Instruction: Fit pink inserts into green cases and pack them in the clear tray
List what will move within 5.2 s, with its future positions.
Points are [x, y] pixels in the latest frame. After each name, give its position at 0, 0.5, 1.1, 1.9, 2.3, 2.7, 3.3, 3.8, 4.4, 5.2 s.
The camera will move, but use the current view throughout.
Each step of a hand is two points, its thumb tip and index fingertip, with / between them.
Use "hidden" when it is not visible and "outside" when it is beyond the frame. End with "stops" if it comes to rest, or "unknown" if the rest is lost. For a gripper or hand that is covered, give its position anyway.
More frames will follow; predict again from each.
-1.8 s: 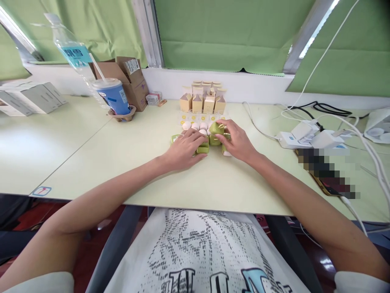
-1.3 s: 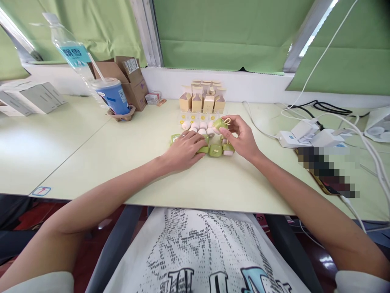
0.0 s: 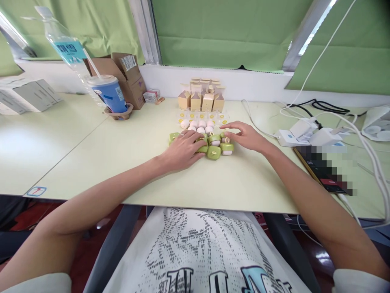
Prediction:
left hand: [203, 151]/[206, 148] [201, 151]/[205, 150] [201, 151]/[205, 149] [201, 151]/[204, 149] [200, 151]/[204, 149] [202, 154]/[208, 145] [201, 153]/[208, 145] [201, 153]/[208, 145] [188, 117]/[189, 115] [178, 116]/[178, 119]
right hand: [224, 133]/[219, 130] [211, 141]/[209, 136] [225, 132]/[220, 130] [223, 136]/[222, 136] [223, 136]/[221, 135] [227, 133]/[228, 136] [228, 151]/[224, 148] [222, 138]/[221, 137] [228, 123]/[225, 124] [213, 145]/[212, 149]

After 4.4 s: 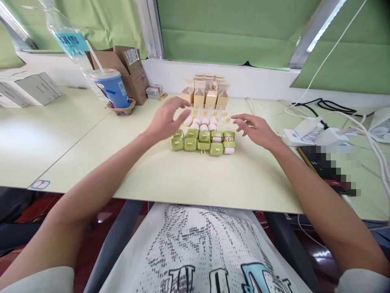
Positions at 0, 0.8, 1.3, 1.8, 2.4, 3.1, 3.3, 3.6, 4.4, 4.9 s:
green case with loop: [216, 149] [214, 149] [213, 148] [216, 149] [220, 128] [226, 129] [228, 131] [227, 135] [223, 139] [214, 132]
pink insert: [188, 121] hidden hidden [170, 113] [185, 109] [217, 136] [217, 134] [218, 139] [215, 143] [211, 140]
left hand: [190, 114]/[191, 112] [180, 113]/[179, 116] [178, 123]/[175, 127] [174, 114]/[175, 110] [193, 115]/[189, 106] [216, 144]/[220, 131] [216, 143]/[222, 132] [213, 144]/[221, 135] [218, 153]/[222, 140] [218, 151]/[212, 135]
right hand: [231, 121]/[227, 123] [215, 143]/[214, 147] [211, 150]/[215, 147] [213, 150]/[204, 137] [227, 132]/[217, 121] [232, 120]/[219, 120] [236, 118]/[218, 128] [234, 123]/[216, 130] [230, 125]/[218, 130] [216, 141]/[213, 126]

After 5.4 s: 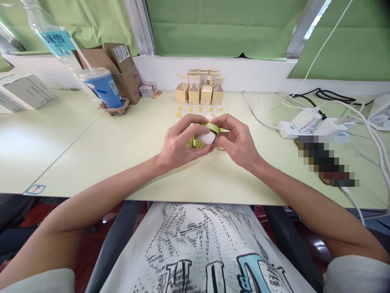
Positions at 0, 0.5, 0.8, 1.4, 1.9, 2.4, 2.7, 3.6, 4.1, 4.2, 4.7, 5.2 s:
green case with loop: [211, 130] [212, 130] [211, 130] [208, 124] [224, 115] [225, 116] [226, 109] [213, 142] stops
pink insert: [207, 137] [208, 137] [208, 137] [202, 130] [218, 118] [218, 121] [221, 116] [211, 148] stops
left hand: [214, 143]/[209, 133] [216, 148]/[209, 134] [216, 147]/[206, 133] [213, 147]/[202, 124] [214, 146]/[216, 119] [207, 145]/[221, 119] [203, 139]/[216, 115] [196, 138]/[200, 142] [201, 140]/[202, 142] stops
right hand: [212, 143]/[212, 128] [211, 143]/[212, 129] [208, 143]/[212, 130] [209, 136]/[208, 120] [221, 121]/[215, 108] [222, 117]/[225, 116] [225, 117]/[223, 104] [213, 148]/[210, 140] [212, 149]/[208, 133] [213, 148]/[208, 137] [214, 147]/[210, 139] [215, 146]/[212, 139]

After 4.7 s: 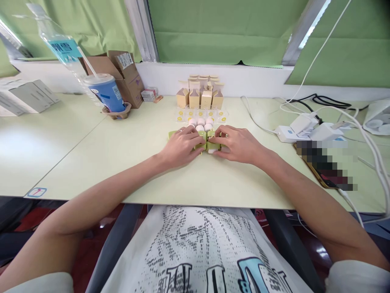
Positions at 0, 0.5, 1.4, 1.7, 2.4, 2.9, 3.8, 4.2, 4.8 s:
left hand: [202, 145]/[201, 146] [203, 145]/[202, 146] [207, 149]/[209, 145] stops
right hand: [214, 150]/[211, 143] [215, 149]/[212, 143] [230, 145]/[229, 145] [229, 146]/[227, 146] [226, 148]/[226, 146] [222, 149]/[223, 141] [225, 148]/[217, 134] [225, 149]/[217, 134] [220, 130]/[213, 132]

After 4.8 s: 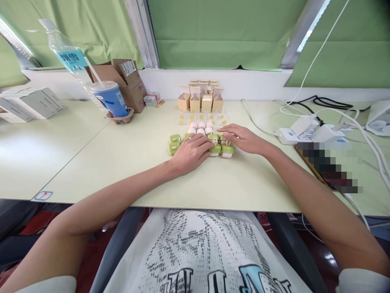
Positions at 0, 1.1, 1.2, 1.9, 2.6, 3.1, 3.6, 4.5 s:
green case with loop: hidden hidden hidden [200, 147] [185, 120] [186, 122] [191, 124] [198, 131]
pink insert: [209, 130] [209, 130] [209, 130] [209, 130] [209, 130] [209, 130] [209, 130] [202, 119]
left hand: [210, 150]/[213, 148] [210, 150]/[212, 147] [210, 150]/[212, 147] [205, 155]/[200, 145] [191, 129]/[183, 113] [188, 131]/[185, 113] [197, 134]/[188, 116] [206, 143]/[196, 119]
right hand: [220, 133]/[214, 135] [224, 156]/[224, 145] [224, 157]/[224, 148] [224, 130]/[222, 131] [225, 122]/[215, 123] [225, 121]/[216, 125] [218, 131]/[223, 132] [199, 127]/[196, 117]

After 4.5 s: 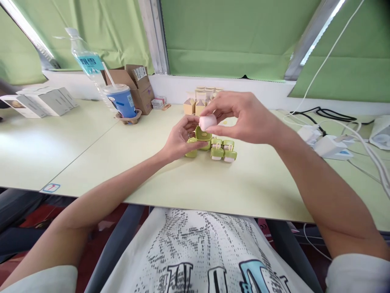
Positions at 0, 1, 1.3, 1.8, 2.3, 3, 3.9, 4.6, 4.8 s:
green case with loop: [203, 133] [200, 128] [199, 127] [214, 146] [216, 148] [217, 149] stops
pink insert: [208, 122] [203, 126] [201, 125] [214, 145] [216, 147] [218, 148] [222, 145] [221, 143] [220, 142]
left hand: [210, 145]/[201, 123] [205, 139]/[198, 119] [203, 131]/[199, 119] [221, 152]/[217, 141] [224, 156]/[217, 145] [224, 161]/[218, 145] [221, 161]/[215, 136] [219, 157]/[213, 140] [219, 155]/[213, 140]
right hand: [204, 129]/[202, 120] [203, 127]/[199, 128] [201, 131]/[201, 123] [222, 149]/[220, 144] [226, 150]/[222, 149] [229, 151]/[223, 150] [219, 153]/[219, 137] [230, 151]/[219, 149] [220, 155]/[217, 134]

